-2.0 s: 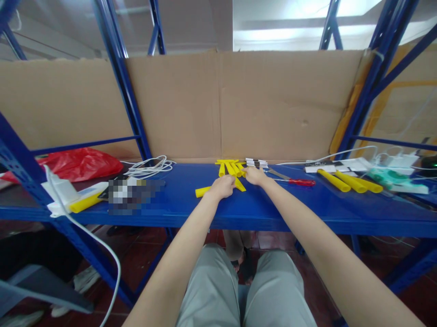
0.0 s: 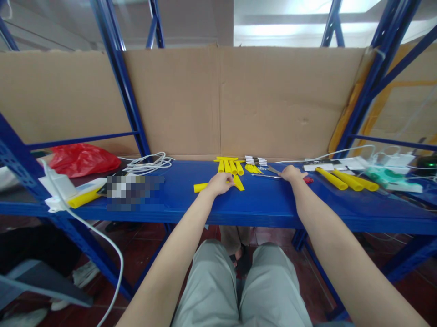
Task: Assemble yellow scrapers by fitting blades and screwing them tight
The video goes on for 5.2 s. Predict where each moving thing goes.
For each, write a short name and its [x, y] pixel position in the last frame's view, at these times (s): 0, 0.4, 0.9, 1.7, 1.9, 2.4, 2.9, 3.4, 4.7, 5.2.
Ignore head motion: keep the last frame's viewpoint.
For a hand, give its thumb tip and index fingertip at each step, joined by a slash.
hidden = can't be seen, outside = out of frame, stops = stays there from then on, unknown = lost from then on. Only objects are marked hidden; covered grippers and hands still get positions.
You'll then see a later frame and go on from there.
yellow scraper handle: [216, 185] [216, 185] [216, 185] [219, 185] [219, 185] [219, 185] [219, 185] [223, 185] stops
metal scraper blade: [275, 171] [276, 171] [256, 163] [246, 178] [246, 179] [246, 179] [246, 179] [251, 180] stops
left hand: [234, 184]/[232, 184] [234, 184]/[232, 183] [234, 185]/[233, 183] [237, 184]/[237, 184] [237, 182]/[236, 183] [236, 181]/[236, 182] [237, 182]/[242, 177] [241, 182]/[249, 177] [243, 184]/[252, 176] [243, 184]/[252, 176]
right hand: [277, 173]/[282, 173] [279, 173]/[282, 173] [261, 165]/[262, 167] [248, 184]/[251, 186] [246, 184]/[250, 186] [246, 185]/[249, 185] [248, 184]/[249, 185] [248, 174]/[250, 173] [246, 167]/[250, 174] [246, 168]/[250, 175]

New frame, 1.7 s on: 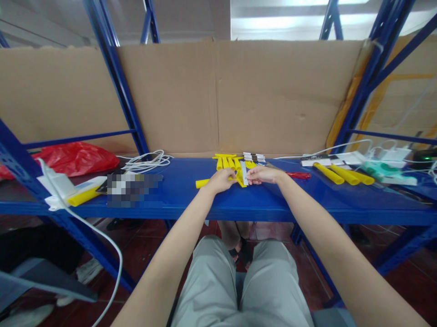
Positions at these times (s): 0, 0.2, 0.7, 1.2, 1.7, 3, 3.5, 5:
left hand: [235, 180]/[235, 180] [235, 179]/[235, 179] [234, 178]/[234, 179] [235, 178]/[241, 174] [240, 178]/[247, 173] stops
right hand: [246, 180]/[249, 182] [244, 180]/[248, 182] [244, 181]/[247, 181] [246, 181]/[247, 181] [246, 171]/[248, 169] [244, 163]/[248, 170] [244, 164]/[248, 171] [243, 161]/[250, 166]

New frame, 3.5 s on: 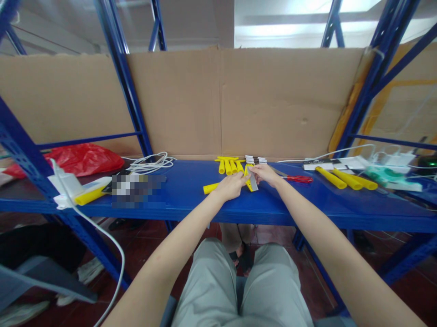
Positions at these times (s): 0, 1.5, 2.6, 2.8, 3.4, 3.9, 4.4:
metal scraper blade: [253, 180] [253, 177] [251, 177] [250, 175] [245, 170] [245, 174] [248, 178]
left hand: [243, 183]/[252, 175] [241, 180]/[251, 174] [238, 180]/[252, 175] [237, 178]/[249, 173] [236, 177]/[244, 170] [237, 178]/[244, 173] [240, 181]/[248, 178]
right hand: [246, 167]/[250, 174] [245, 164]/[252, 169] [243, 165]/[251, 170] [244, 164]/[250, 171] [242, 175]/[248, 178] stops

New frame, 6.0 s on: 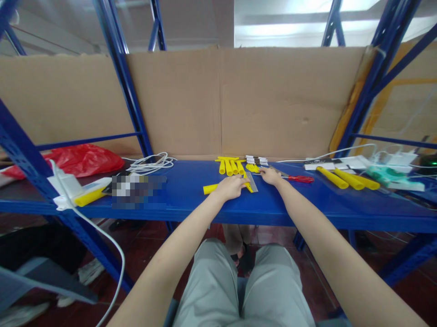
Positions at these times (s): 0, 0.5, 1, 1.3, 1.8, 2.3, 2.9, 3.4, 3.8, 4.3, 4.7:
yellow clamp plate: [254, 169] [255, 169] [268, 158] [262, 161] [251, 171] [249, 175] [248, 174] [251, 167] [251, 171] [250, 175] [248, 179]
left hand: [244, 185]/[250, 181] [244, 184]/[250, 179] [244, 184]/[249, 179] [244, 184]/[249, 178] [242, 182]/[247, 178] [241, 181]/[244, 177] [240, 180]/[243, 177] [241, 181]/[245, 177] [240, 184]/[244, 183] [240, 184]/[244, 184] [238, 185]/[241, 178]
right hand: [261, 172]/[257, 170] [260, 172]/[258, 174] [267, 159]/[266, 153] [262, 157]/[265, 150] [249, 170]/[250, 164] [246, 174]/[249, 174] [245, 171]/[251, 174] [250, 164]/[253, 167] [251, 168]/[254, 170] [251, 174]/[256, 173] [245, 176]/[254, 176]

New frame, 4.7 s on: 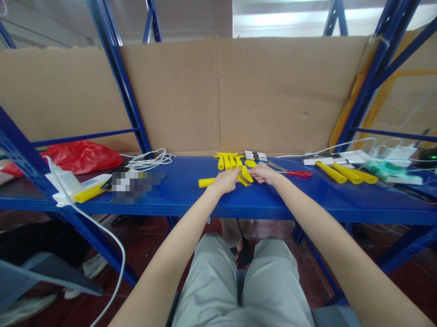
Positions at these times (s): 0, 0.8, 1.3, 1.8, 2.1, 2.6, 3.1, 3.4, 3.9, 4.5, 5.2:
left hand: [237, 180]/[240, 173] [237, 180]/[239, 174] [237, 180]/[239, 175] [237, 179]/[240, 179] [238, 176]/[241, 177] [242, 178]/[250, 172] stops
right hand: [243, 171]/[252, 171] [242, 173]/[248, 172] [243, 173]/[249, 172] [242, 174]/[248, 173] [246, 166]/[250, 167] [246, 170]/[248, 167] [260, 160]/[256, 161] [268, 166]/[261, 164] [263, 165]/[259, 166] stops

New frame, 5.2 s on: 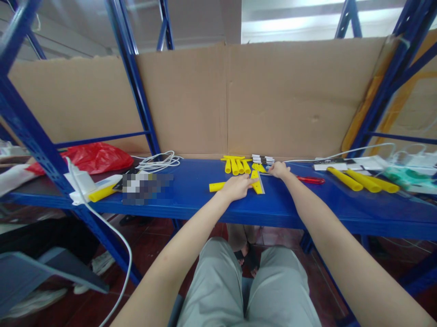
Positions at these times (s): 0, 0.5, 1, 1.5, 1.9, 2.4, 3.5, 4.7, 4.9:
yellow clamp plate: [257, 183] [258, 184] [258, 185] [258, 186] [258, 186] [259, 185] [256, 181] [253, 173] [253, 173]
left hand: [250, 185]/[258, 179] [250, 185]/[257, 179] [251, 185]/[258, 180] [251, 186]/[258, 180] [252, 185]/[258, 181] [250, 185]/[259, 180] [246, 181]/[252, 172] [242, 175]/[248, 166] [243, 174]/[247, 165]
right hand: [268, 171]/[268, 171] [259, 170]/[259, 171] [255, 174]/[256, 175] [256, 173]/[256, 176] [256, 173]/[254, 174] [257, 173]/[257, 169] [251, 175]/[254, 174] [259, 167]/[257, 170] [251, 176]/[254, 178]

